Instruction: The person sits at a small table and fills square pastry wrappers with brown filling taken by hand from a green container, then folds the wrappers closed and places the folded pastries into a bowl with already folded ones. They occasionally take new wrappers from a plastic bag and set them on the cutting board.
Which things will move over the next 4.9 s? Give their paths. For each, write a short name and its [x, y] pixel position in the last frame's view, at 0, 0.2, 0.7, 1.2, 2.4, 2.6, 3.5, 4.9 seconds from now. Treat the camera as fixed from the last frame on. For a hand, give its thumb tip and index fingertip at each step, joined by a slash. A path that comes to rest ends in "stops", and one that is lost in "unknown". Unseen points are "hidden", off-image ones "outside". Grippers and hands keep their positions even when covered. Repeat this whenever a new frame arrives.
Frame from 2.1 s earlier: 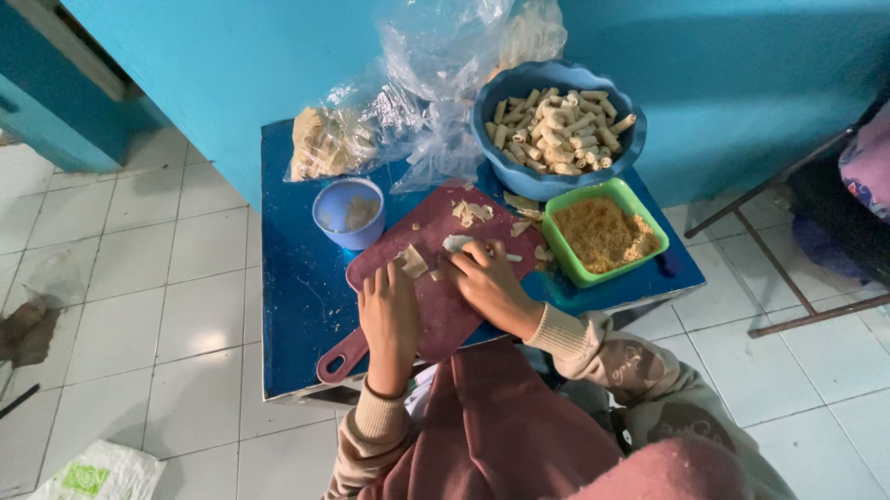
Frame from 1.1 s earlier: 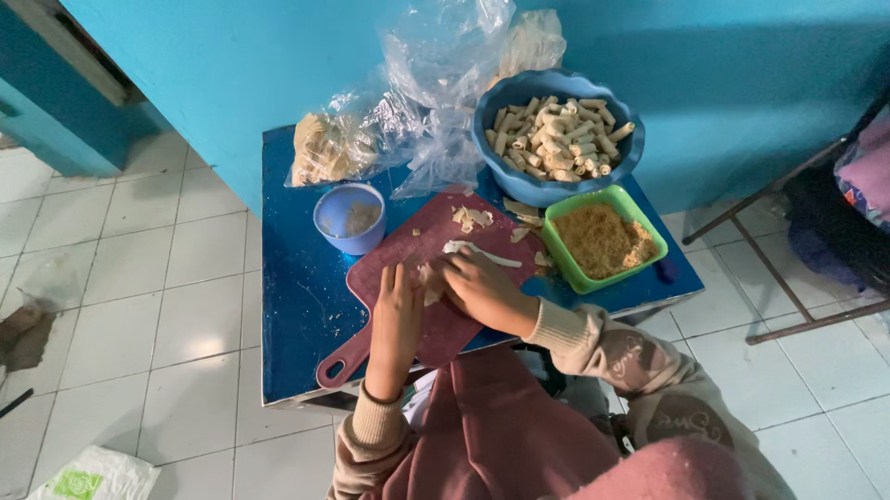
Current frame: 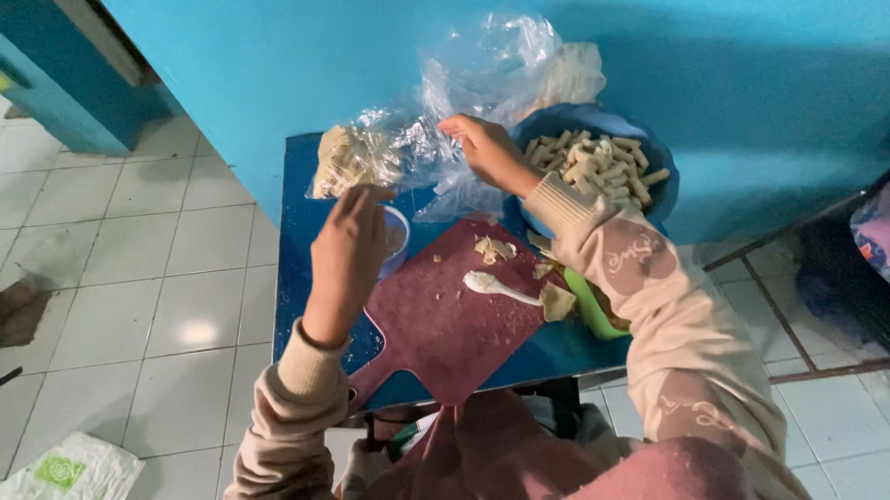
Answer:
clear plastic bag of wrappers: [373, 156] [379, 157] [379, 170] [383, 180] [388, 177] [390, 176] [379, 175] [378, 165]
stack of pastry wrappers: hidden hidden hidden hidden hidden hidden [424, 162] [388, 305]
folded bunch of pastry wrappers: hidden hidden hidden hidden hidden hidden [414, 146] [389, 296]
left hand: [377, 212]/[386, 200] [339, 175]/[347, 156] [386, 162]/[316, 121] [384, 159]/[361, 125] [386, 175]/[352, 148] [390, 171]/[351, 139] [331, 147]/[328, 163] [375, 328]/[374, 289]
right hand: [450, 127]/[429, 116] [417, 146]/[407, 148] [380, 161]/[342, 137] [381, 173]/[329, 132] [361, 163]/[334, 131] [368, 179]/[327, 129] [419, 142]/[414, 142] [433, 348]/[414, 312]

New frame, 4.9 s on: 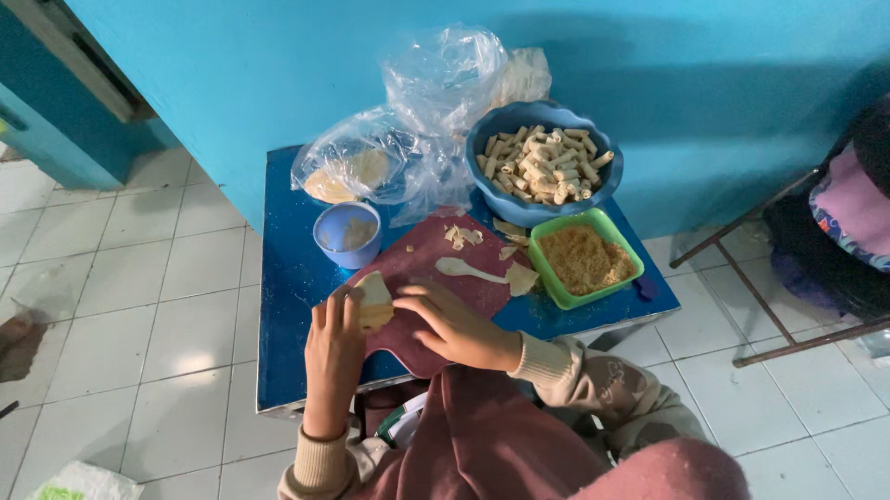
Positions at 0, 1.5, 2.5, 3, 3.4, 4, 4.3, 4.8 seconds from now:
stack of pastry wrappers: [371, 303] [353, 332] [394, 303] [377, 316] [384, 315] [372, 318] [377, 319] [364, 323]
folded bunch of pastry wrappers: [370, 290] [334, 275] [390, 147] [373, 172] stops
single thin pastry wrapper: hidden hidden hidden hidden hidden [323, 296] [347, 294] [329, 295]
left hand: [359, 325]/[356, 287] [328, 281]/[306, 259] [384, 300]/[370, 292] [365, 314]/[344, 302] [381, 320]/[370, 312] [318, 307]/[310, 306] [345, 308]/[337, 303] [318, 307]/[320, 303]
right hand: [415, 338]/[394, 304] [367, 318]/[371, 285] [399, 156]/[407, 106] [431, 294]/[415, 248] [469, 286]/[460, 270] [491, 272]/[481, 250] [403, 341]/[391, 315] [368, 329]/[365, 298]

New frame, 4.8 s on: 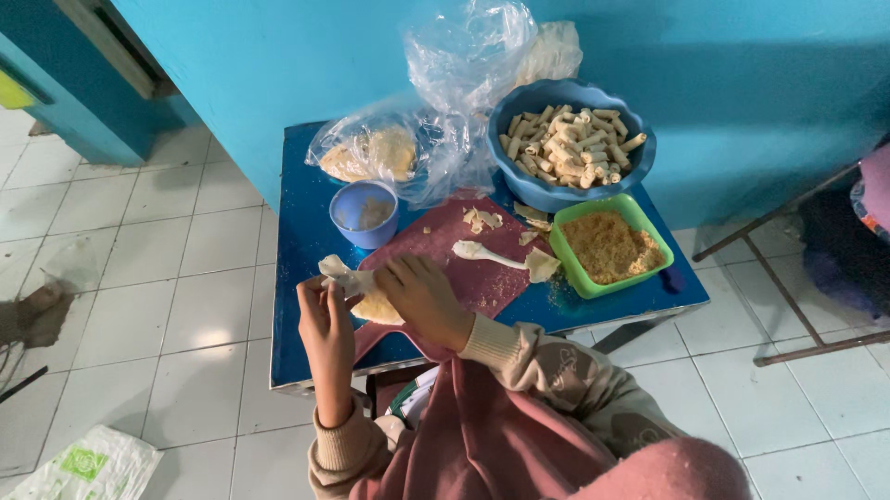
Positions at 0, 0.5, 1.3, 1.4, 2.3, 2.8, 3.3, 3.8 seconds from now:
single thin pastry wrapper: [343, 275] [362, 274] [466, 279] [467, 280] [463, 282] stops
left hand: [332, 287]/[334, 283] [369, 281]/[360, 278] [459, 296]/[455, 287] [459, 300]/[456, 290] [458, 300]/[454, 287] [459, 302]/[454, 291] [459, 301]/[452, 286] [449, 311]/[449, 285]
right hand: [382, 311]/[379, 280] [440, 301]/[425, 285] [505, 264]/[484, 244] [501, 264]/[481, 248] [480, 271]/[472, 259] [496, 268]/[476, 255] [484, 262]/[487, 255] [512, 273]/[512, 267]

